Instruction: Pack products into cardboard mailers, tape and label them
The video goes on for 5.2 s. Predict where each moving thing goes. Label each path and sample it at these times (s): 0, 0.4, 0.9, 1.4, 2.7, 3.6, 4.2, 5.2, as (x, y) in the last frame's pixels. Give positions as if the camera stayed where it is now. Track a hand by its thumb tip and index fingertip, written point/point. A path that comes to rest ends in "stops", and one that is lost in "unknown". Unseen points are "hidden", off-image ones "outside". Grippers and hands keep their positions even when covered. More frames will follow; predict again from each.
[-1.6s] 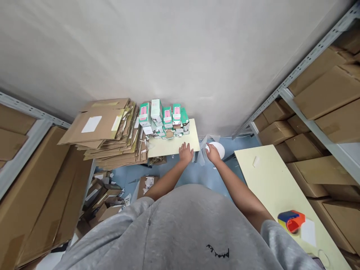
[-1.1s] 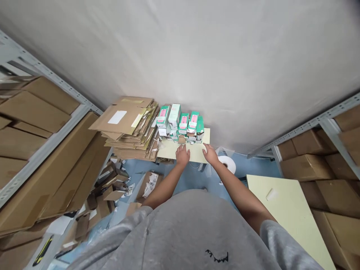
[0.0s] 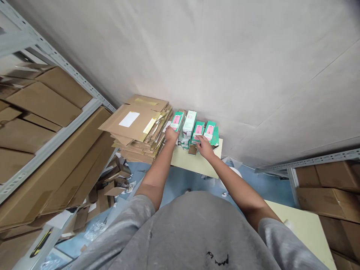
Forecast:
green and pink product box: (177, 122) (169, 119) (208, 131) (276, 188) (348, 258) (327, 247) (348, 261) (344, 264)
left hand: (178, 132)/(170, 128) (171, 131)/(164, 127) (204, 146)/(197, 136) (262, 203)/(266, 185) (312, 251)/(325, 241) (322, 249)/(327, 244) (352, 258)/(359, 251) (348, 267)/(353, 265)
right hand: (197, 143)/(194, 136) (190, 137)/(188, 131) (205, 136)/(215, 129) (274, 191)/(286, 194) outside unknown

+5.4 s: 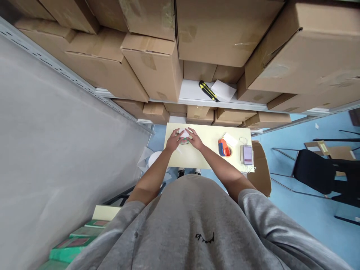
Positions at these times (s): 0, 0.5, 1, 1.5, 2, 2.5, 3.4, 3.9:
left hand: (184, 138)/(184, 132) (184, 141)/(184, 133) (183, 136)/(178, 125) (184, 137)/(182, 127) (185, 136)/(185, 129) (186, 138)/(188, 131) (188, 139)/(190, 133) (188, 141)/(191, 133)

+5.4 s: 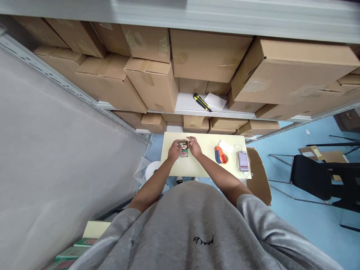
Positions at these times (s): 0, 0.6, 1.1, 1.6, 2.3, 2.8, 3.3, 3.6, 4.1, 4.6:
green and pink product box: (184, 149) (184, 150) (186, 152) (187, 149) (191, 147) (194, 145) stops
mint green bottle: (183, 146) (184, 147) (185, 149) (180, 136) (176, 139) (180, 143) stops
left hand: (182, 146)/(181, 141) (183, 150)/(183, 147) (183, 153)/(185, 148) (173, 129)/(170, 128) (176, 130)/(176, 129) (183, 138)/(180, 135) (177, 137)/(180, 137) (184, 143)/(181, 137) (181, 143)/(181, 139) (180, 143)/(181, 140)
right hand: (190, 145)/(186, 138) (185, 155)/(185, 141) (185, 156)/(184, 143) (186, 150)/(190, 139) (192, 141)/(195, 135) (196, 135)/(198, 130) stops

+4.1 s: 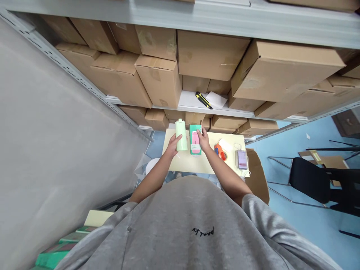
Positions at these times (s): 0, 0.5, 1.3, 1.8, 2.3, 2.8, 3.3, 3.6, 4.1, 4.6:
mint green bottle: (181, 136) (182, 136) (182, 137) (182, 137) (181, 136) (179, 136) (178, 116) (185, 115) (188, 124) (194, 127)
left hand: (182, 136)/(182, 134) (182, 136)/(183, 134) (183, 136)/(183, 136) (183, 136)/(182, 135) (182, 134)/(181, 133) (180, 133)/(179, 132) (178, 113)/(174, 109) (189, 113)/(181, 109) (193, 124)/(185, 112) (192, 122)/(191, 121)

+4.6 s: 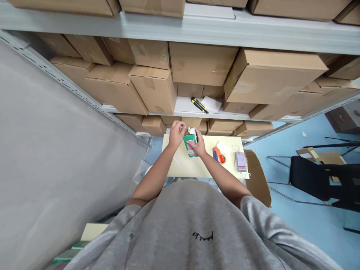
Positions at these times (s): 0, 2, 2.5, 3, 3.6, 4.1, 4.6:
green and pink product box: (191, 145) (184, 145) stops
mint green bottle: (191, 132) (184, 144) (184, 144) hidden hidden hidden hidden
left hand: (188, 127)/(187, 126) (180, 146)/(182, 147) (180, 145)/(182, 145) (183, 141)/(179, 137) (181, 139)/(181, 135) (182, 142)/(184, 138) (182, 146)/(183, 138)
right hand: (186, 142)/(193, 128) (181, 148)/(184, 140) (182, 147)/(185, 139) (181, 149)/(185, 137) (186, 143)/(188, 136) (187, 145)/(187, 137) (191, 144)/(186, 138)

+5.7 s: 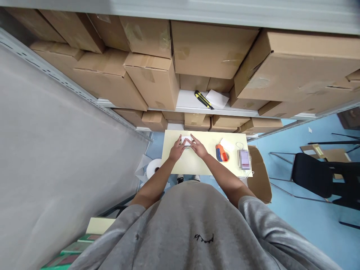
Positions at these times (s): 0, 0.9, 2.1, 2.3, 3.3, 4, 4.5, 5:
left hand: (187, 147)/(187, 140) (187, 148)/(188, 140) (170, 155)/(171, 151) (163, 165)/(162, 160) outside unknown
right hand: (189, 146)/(186, 139) (191, 147)/(187, 140) (177, 154)/(173, 154) (176, 156)/(171, 157) outside outside unknown

